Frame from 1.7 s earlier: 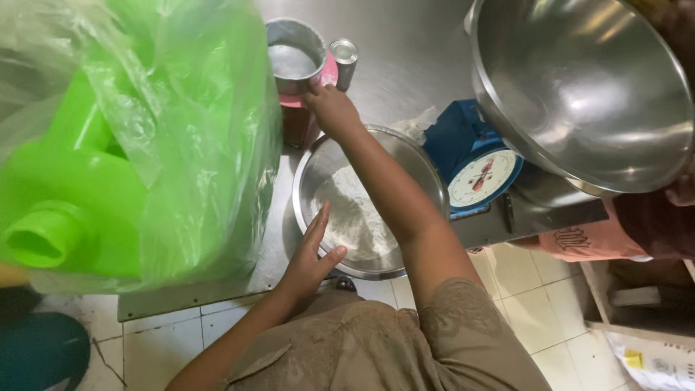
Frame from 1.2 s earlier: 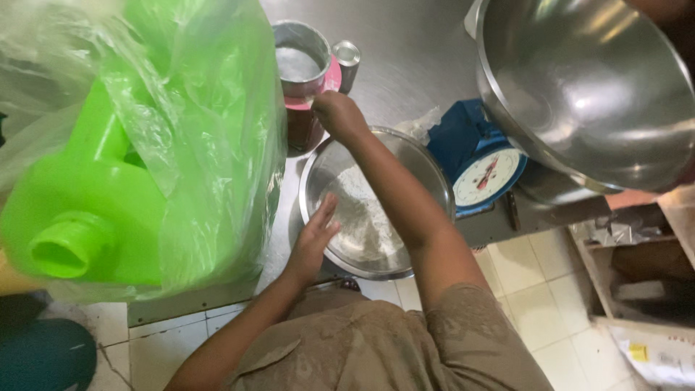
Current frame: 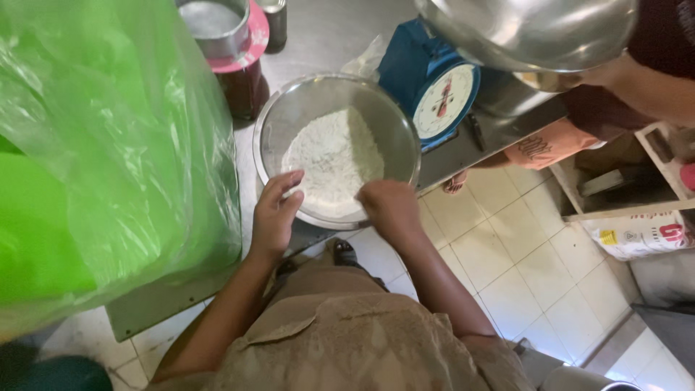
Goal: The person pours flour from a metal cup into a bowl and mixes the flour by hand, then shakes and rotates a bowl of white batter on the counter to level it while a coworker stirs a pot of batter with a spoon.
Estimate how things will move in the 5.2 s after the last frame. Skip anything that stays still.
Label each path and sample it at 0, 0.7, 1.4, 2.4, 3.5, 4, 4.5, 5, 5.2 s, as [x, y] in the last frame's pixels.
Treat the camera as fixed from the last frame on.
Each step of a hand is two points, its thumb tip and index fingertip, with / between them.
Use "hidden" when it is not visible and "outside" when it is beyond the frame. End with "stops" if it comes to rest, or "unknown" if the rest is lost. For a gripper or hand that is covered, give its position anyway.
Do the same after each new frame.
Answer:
left hand: [299, 194]/[301, 175] [336, 204]/[334, 182] [349, 192]/[336, 143] [335, 207]/[316, 163] [316, 190]/[312, 196] [331, 217]/[325, 181] [280, 185]/[264, 162] [281, 184]/[272, 161] [276, 201]/[265, 177]
right hand: [359, 198]/[363, 191] [367, 195]/[379, 195] [363, 185]/[381, 138] [360, 188]/[369, 174] [369, 192]/[373, 180] [355, 201]/[363, 162] [388, 191]/[410, 159] [403, 193]/[411, 168] [402, 197]/[411, 166]

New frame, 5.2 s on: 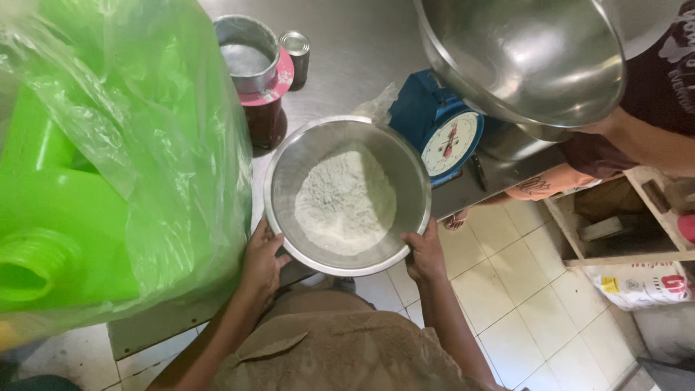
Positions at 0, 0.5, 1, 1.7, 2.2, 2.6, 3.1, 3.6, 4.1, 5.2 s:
left hand: [284, 231]/[274, 208] [291, 227]/[280, 209] [287, 225]/[275, 207] [353, 193]/[320, 145] [373, 227]/[352, 160] [350, 210]/[332, 174] [352, 221]/[332, 184] [299, 217]/[282, 186] [278, 209]/[269, 186] [305, 222]/[283, 189]
right hand: [403, 234]/[413, 205] [408, 224]/[423, 186] [400, 226]/[408, 200] [405, 176]/[444, 148] [380, 208]/[386, 169] [387, 210]/[397, 182] [368, 228]/[379, 192] [413, 200]/[432, 179] [409, 197]/[428, 181] [377, 211]/[397, 178]

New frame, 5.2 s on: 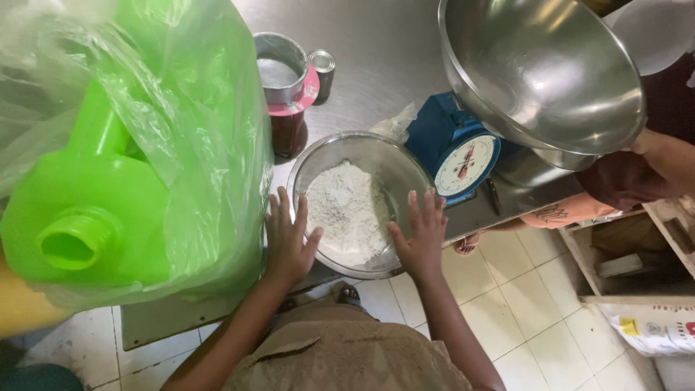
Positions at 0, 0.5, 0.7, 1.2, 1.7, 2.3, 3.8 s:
left hand: [319, 230]/[301, 196] [323, 231]/[289, 194] [324, 226]/[288, 189] [328, 224]/[293, 187] [332, 219]/[295, 180] [306, 225]/[292, 200] [303, 228]/[295, 202]
right hand: [390, 225]/[413, 194] [386, 226]/[405, 197] [388, 225]/[406, 197] [391, 225]/[410, 198] [389, 228]/[414, 197] [427, 234]/[429, 226] [422, 233]/[425, 214]

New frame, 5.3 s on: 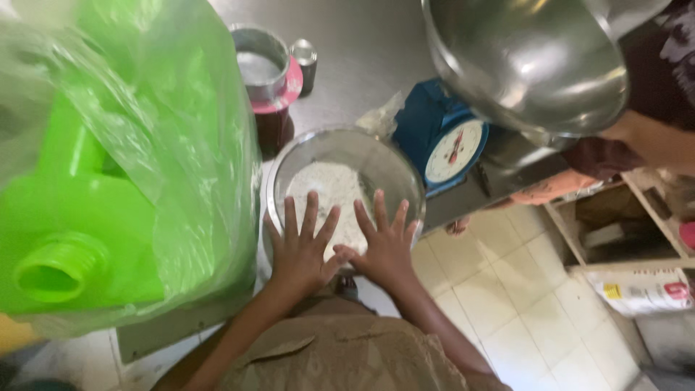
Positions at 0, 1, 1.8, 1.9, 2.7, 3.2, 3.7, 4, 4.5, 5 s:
left hand: [347, 252]/[334, 207] [362, 251]/[339, 199] [314, 229]/[285, 195] [312, 234]/[283, 205] [500, 268]/[502, 234] [423, 288]/[400, 244] [448, 318]/[450, 271] [461, 301]/[459, 258] [534, 281]/[526, 241] [557, 243]/[547, 209]
right hand: [338, 251]/[357, 201] [357, 232]/[381, 194] [373, 232]/[396, 194] [379, 237]/[393, 200] [494, 272]/[489, 272] [439, 269]/[461, 237] [508, 319]/[537, 297] [528, 303]/[557, 282] [564, 271]/[583, 245] [580, 254]/[593, 223]

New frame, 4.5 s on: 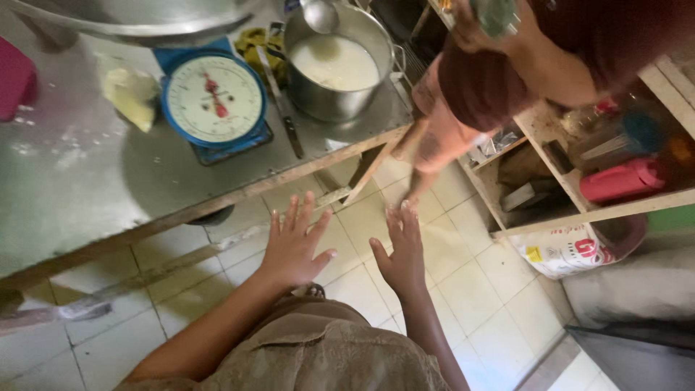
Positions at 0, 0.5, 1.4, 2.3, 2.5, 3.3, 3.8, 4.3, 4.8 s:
long metal ladle: [319, 11] [319, 11] [319, 11] [319, 11] [319, 11] outside outside outside [381, 30]
left hand: [333, 254]/[327, 210] [367, 211]/[361, 172] [357, 147]/[329, 114] [354, 129]/[320, 109] [351, 123]/[317, 110] [355, 122]/[322, 109] [357, 125]/[326, 110] [352, 122]/[322, 108] [345, 105]/[317, 85]
right hand: [371, 241]/[388, 210] [392, 220]/[407, 185] [395, 127]/[395, 94] [391, 90]/[388, 66] [394, 85]/[389, 66] outside outside [345, 18]/[339, 12] [350, 30]/[339, 23]

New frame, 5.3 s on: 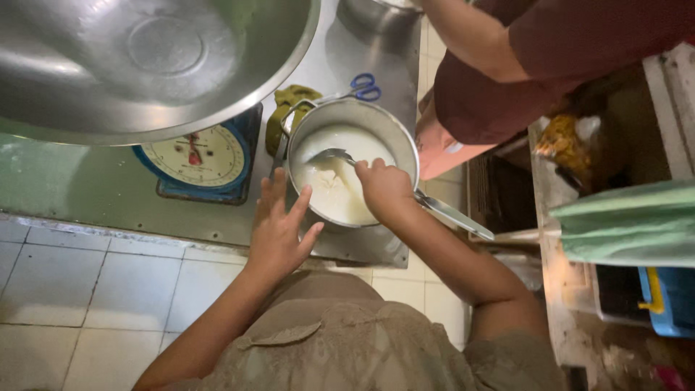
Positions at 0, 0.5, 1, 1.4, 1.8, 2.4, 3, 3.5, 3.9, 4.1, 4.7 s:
long metal ladle: [400, 189] [446, 220] [425, 229] [404, 205] [408, 184] [445, 209] [402, 221] [394, 188] [422, 200] [451, 223] [425, 230]
left hand: [319, 227]/[309, 187] [315, 220]/[308, 190] [310, 214]/[302, 185] [306, 212]/[298, 188] [305, 213]/[298, 190] [306, 212]/[300, 189] [313, 210]/[302, 197] [315, 213]/[304, 197] [314, 216]/[300, 200] [315, 219]/[300, 182] [319, 217]/[301, 172]
right hand: [370, 178]/[367, 168] [408, 205]/[398, 197] [388, 216]/[380, 207] [372, 191]/[367, 179] [381, 166]/[377, 158] [407, 194]/[405, 195] [358, 209]/[354, 205] [363, 170]/[360, 162] [397, 177]/[397, 173] [414, 201]/[413, 198] [384, 218]/[377, 212]

